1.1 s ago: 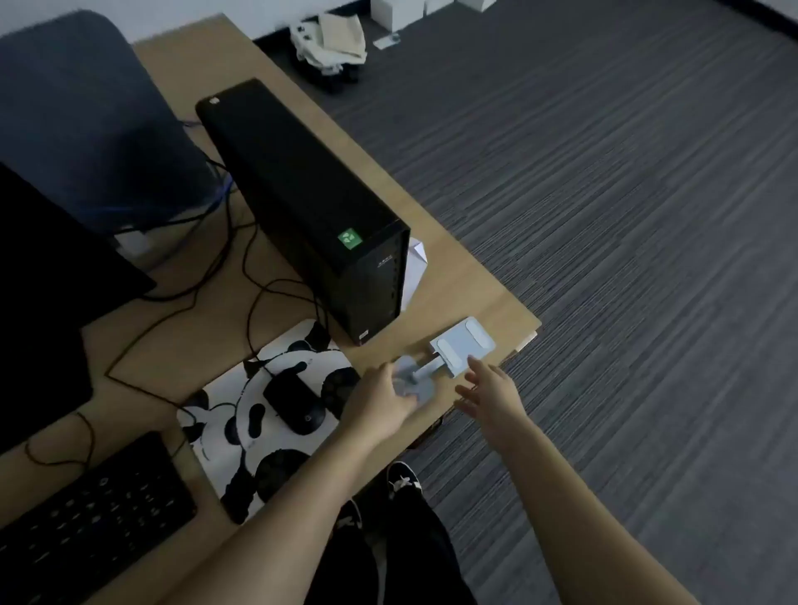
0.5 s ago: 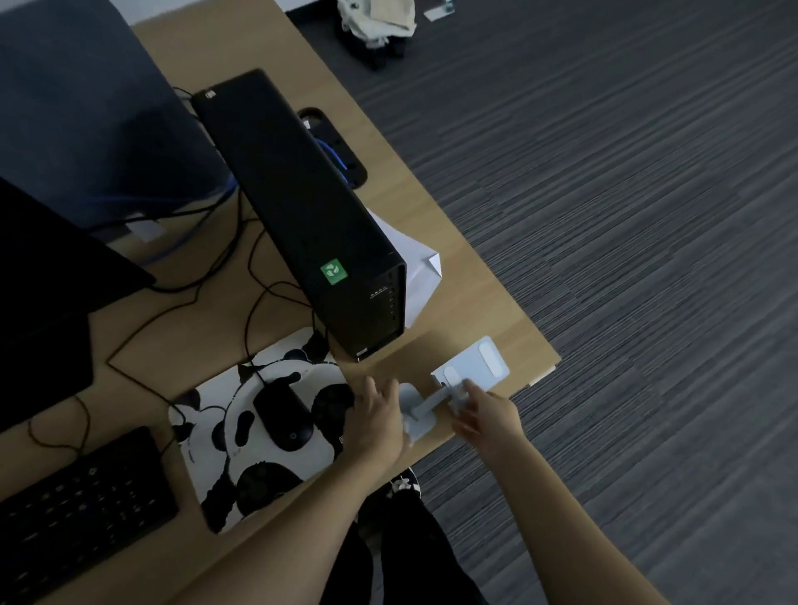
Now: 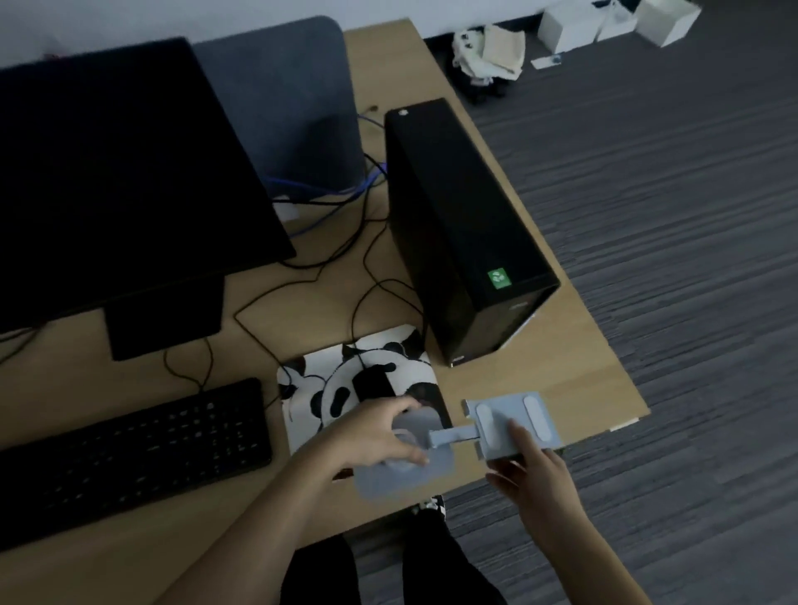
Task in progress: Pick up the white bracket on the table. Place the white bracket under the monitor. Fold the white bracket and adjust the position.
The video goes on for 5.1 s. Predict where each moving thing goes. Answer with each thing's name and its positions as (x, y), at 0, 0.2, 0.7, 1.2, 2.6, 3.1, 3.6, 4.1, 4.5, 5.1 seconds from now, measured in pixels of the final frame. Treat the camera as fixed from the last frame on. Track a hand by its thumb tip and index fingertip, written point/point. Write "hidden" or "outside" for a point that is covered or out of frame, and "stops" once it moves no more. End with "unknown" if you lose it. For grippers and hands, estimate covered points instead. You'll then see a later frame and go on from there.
white folding phone stand bracket: (458, 437) (365, 411) (267, 369) (317, 316) (321, 316) (321, 313) (298, 303) (249, 301) (280, 304) (292, 310)
left hand: (434, 457)/(427, 410) (335, 425)/(339, 380) (234, 384)/(243, 355) (288, 313)/(287, 292) (278, 348)/(267, 317) (277, 343)/(267, 310) (278, 347)/(268, 318) (268, 330)/(263, 311) (278, 345)/(268, 316) (277, 339)/(266, 310)
right hand: (510, 425)/(496, 432) (422, 392)/(410, 402) (323, 328)/(327, 333) (357, 307)/(368, 315) (359, 300)/(369, 298) (365, 286)/(373, 287) (307, 261)/(315, 281) (232, 284)/(242, 289) (272, 276)/(276, 289) (307, 287)/(309, 300)

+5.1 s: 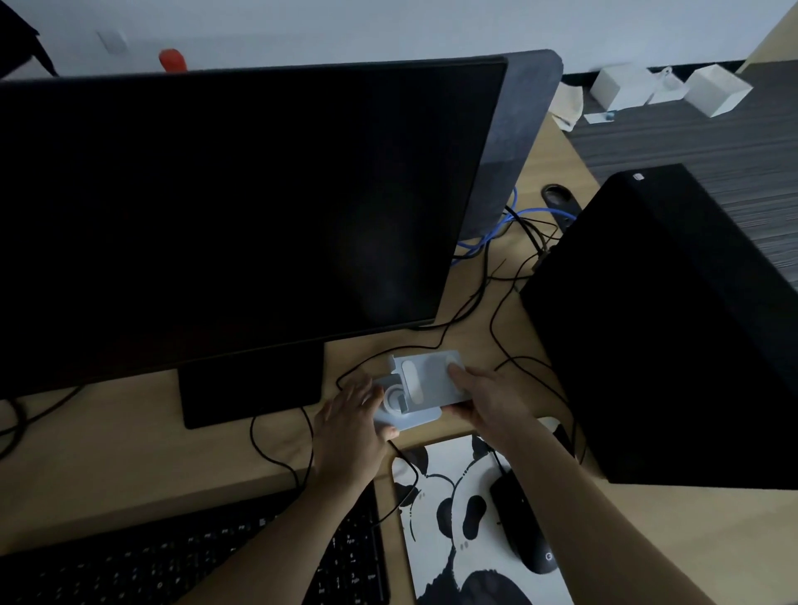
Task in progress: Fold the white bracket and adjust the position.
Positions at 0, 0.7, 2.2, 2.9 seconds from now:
white folding phone stand bracket: (418, 388) (403, 392) (396, 399) (444, 399)
left hand: (394, 422)/(380, 381) (397, 437)/(377, 394) (382, 371)/(393, 362) (433, 384)/(428, 386)
right hand: (448, 364)/(438, 377) (426, 369)/(428, 378) (422, 390)/(421, 403) (470, 369)/(470, 381)

